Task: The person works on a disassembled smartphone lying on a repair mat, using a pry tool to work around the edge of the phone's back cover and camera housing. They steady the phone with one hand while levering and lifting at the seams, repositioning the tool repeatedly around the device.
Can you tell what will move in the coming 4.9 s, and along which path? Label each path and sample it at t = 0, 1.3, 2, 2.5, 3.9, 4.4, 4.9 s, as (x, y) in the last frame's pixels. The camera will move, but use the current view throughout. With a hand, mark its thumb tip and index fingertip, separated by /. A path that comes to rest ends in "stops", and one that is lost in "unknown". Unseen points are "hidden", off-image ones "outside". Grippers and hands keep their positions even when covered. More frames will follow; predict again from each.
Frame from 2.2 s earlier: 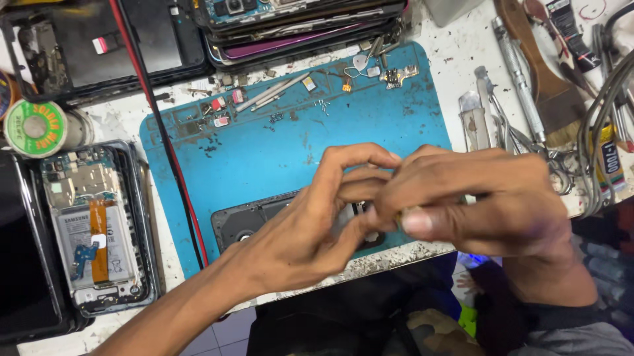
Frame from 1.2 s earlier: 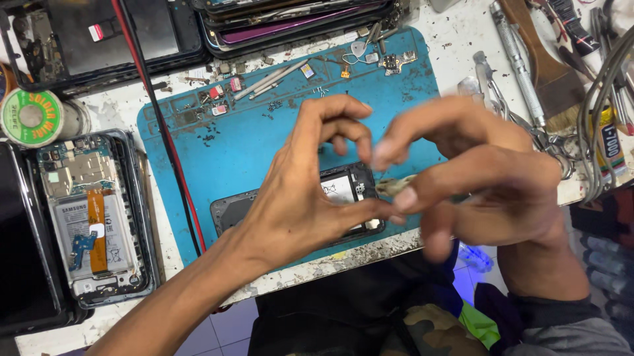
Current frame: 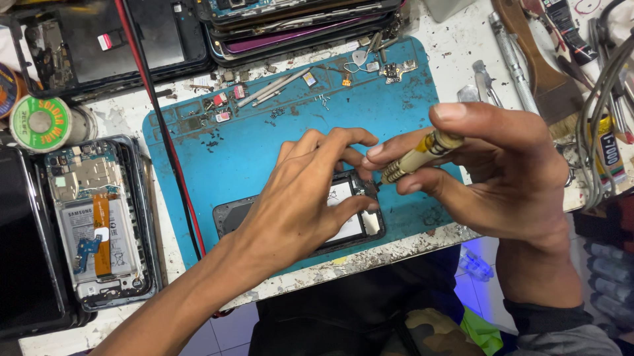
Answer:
cream precision screwdriver with yellow tape: (416, 158) (486, 139) (441, 156) (371, 216) (374, 195) (392, 186) (364, 191)
left hand: (372, 211)/(374, 142) (349, 179)/(349, 143) (355, 260)/(353, 211) (357, 235)/(336, 205) (359, 200)/(347, 144) (374, 210)/(350, 136) (383, 202)/(347, 120)
right hand: (413, 175)/(436, 108) (456, 152)/(558, 100) (432, 173)/(489, 132) (366, 245)/(359, 223) (351, 218)/(346, 181) (389, 197)/(396, 174) (369, 218)/(380, 191)

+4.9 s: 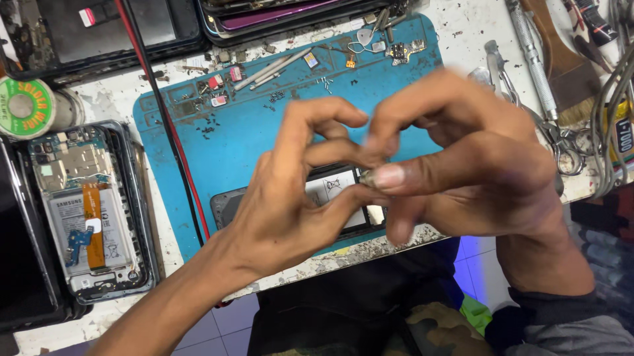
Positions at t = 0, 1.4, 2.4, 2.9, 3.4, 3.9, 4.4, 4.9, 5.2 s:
cream precision screwdriver with yellow tape: (371, 179) (390, 169) (428, 157) (417, 207) (407, 249) (424, 211) (423, 207) (412, 195) (412, 223)
left hand: (389, 190)/(352, 102) (363, 202)/(360, 120) (352, 188)/(359, 138) (352, 188)/(358, 146) (341, 154)/(345, 116) (360, 89)/(372, 61) (357, 85)/(364, 68) (355, 215)/(403, 181) (377, 225)/(392, 198)
right hand: (375, 208)/(390, 179) (429, 148)/(416, 148) (422, 176)/(484, 108) (405, 223)/(434, 188) (423, 278)/(408, 244) (447, 259)/(474, 211) (436, 251)/(466, 201) (397, 229)/(448, 185) (439, 243)/(417, 224)

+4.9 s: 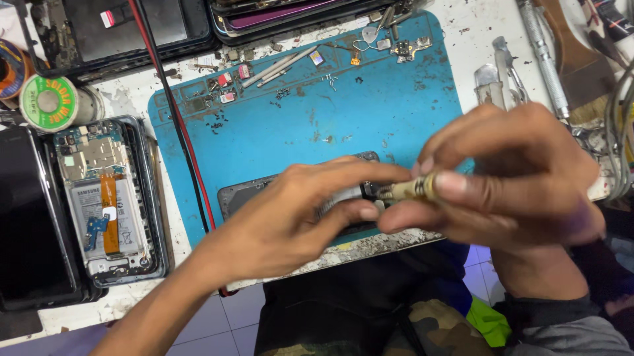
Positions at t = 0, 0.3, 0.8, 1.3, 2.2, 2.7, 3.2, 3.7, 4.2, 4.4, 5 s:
cream precision screwdriver with yellow tape: (409, 189) (411, 218) (408, 209) (389, 192) (427, 201) (418, 207) (407, 198) (445, 184) (533, 119) (502, 133) (486, 124)
left hand: (356, 209)/(404, 176) (378, 220)/(392, 193) (390, 239)/(391, 170) (379, 227)/(372, 160) (382, 228)/(386, 133) (378, 225)/(381, 138) (377, 220)/(380, 139) (373, 203)/(379, 143) (349, 104)/(352, 48) (352, 80)/(353, 26) (349, 78)/(353, 40)
right hand: (395, 223)/(444, 178) (438, 238)/(416, 219) (400, 228)/(371, 200) (414, 228)/(382, 183) (451, 246)/(444, 219) (471, 235)/(454, 213) (431, 221)/(447, 184) (458, 151)/(399, 174) (519, 132)/outside (491, 143)/(600, 109) (453, 145)/(503, 86)

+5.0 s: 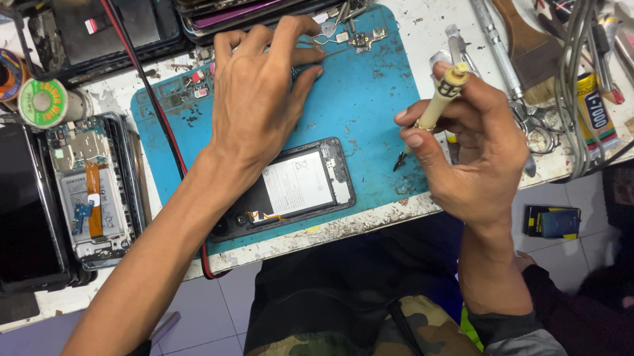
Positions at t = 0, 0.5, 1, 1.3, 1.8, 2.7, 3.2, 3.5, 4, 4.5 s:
cream precision screwdriver with yellow tape: (436, 107) (444, 124) (451, 126) (451, 127) (455, 138) (414, 178) (392, 240) (316, 186) (382, 249) (350, 188)
left hand: (313, 72)/(308, 34) (352, 224)/(343, 199) (350, 218)/(343, 206) (348, 222)/(342, 207) (351, 228)/(340, 203) (353, 230)/(347, 193) (356, 239)/(362, 174) (359, 226)/(362, 161) (367, 238)/(370, 197) (375, 242)/(365, 162)
right hand: (409, 129)/(447, 69) (419, 135)/(459, 93) (424, 145)/(469, 104) (427, 144)/(471, 102) (421, 161)/(520, 91) (405, 201)/(421, 163) (422, 280)/(395, 241) (276, 241)/(299, 190) (403, 278)/(377, 246) (349, 223)/(347, 182)

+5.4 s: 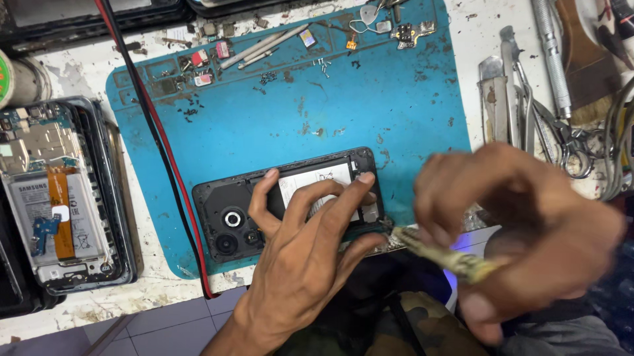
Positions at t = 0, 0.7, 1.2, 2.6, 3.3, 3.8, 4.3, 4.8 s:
cream precision screwdriver with yellow tape: (438, 254) (438, 260) (443, 252) (469, 108) (495, 98) (508, 103) (524, 124) (494, 141)
left hand: (382, 243)/(364, 176) (376, 234)/(355, 224) (376, 236)/(356, 230) (349, 195)/(344, 189) (328, 65)/(323, 73) (366, 219)/(352, 176) (386, 232)/(359, 152) (387, 238)/(333, 157)
right hand: (479, 297)/(473, 321) (455, 333)/(442, 287) (477, 308)/(482, 291) (461, 141)/(543, 112) (458, 120)/(578, 71) (462, 115)/(615, 44) (468, 131)/(478, 126) (434, 136)/(447, 120)

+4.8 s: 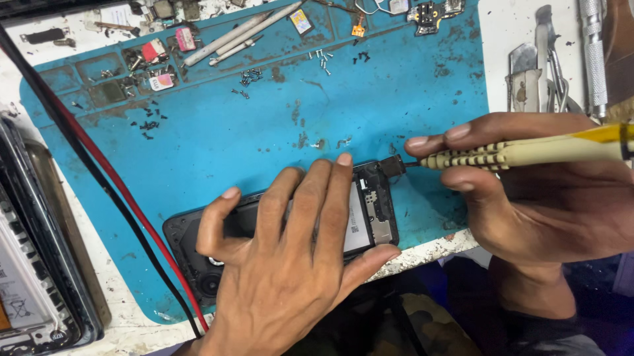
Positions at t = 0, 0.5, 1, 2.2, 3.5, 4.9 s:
cream precision screwdriver with yellow tape: (525, 152) (465, 194) (465, 224) (447, 155) (447, 147) (512, 84)
left hand: (394, 252)/(331, 166) (391, 247)/(343, 182) (394, 248)/(370, 204) (394, 261)/(362, 186) (361, 192)/(367, 78) (333, 45)/outside
right hand: (451, 143)/(468, 125) (534, 259)/(446, 184) (541, 234)/(484, 194) (497, 109)/(493, 105) (459, 141)/(515, 93) (468, 89)/(590, 9)

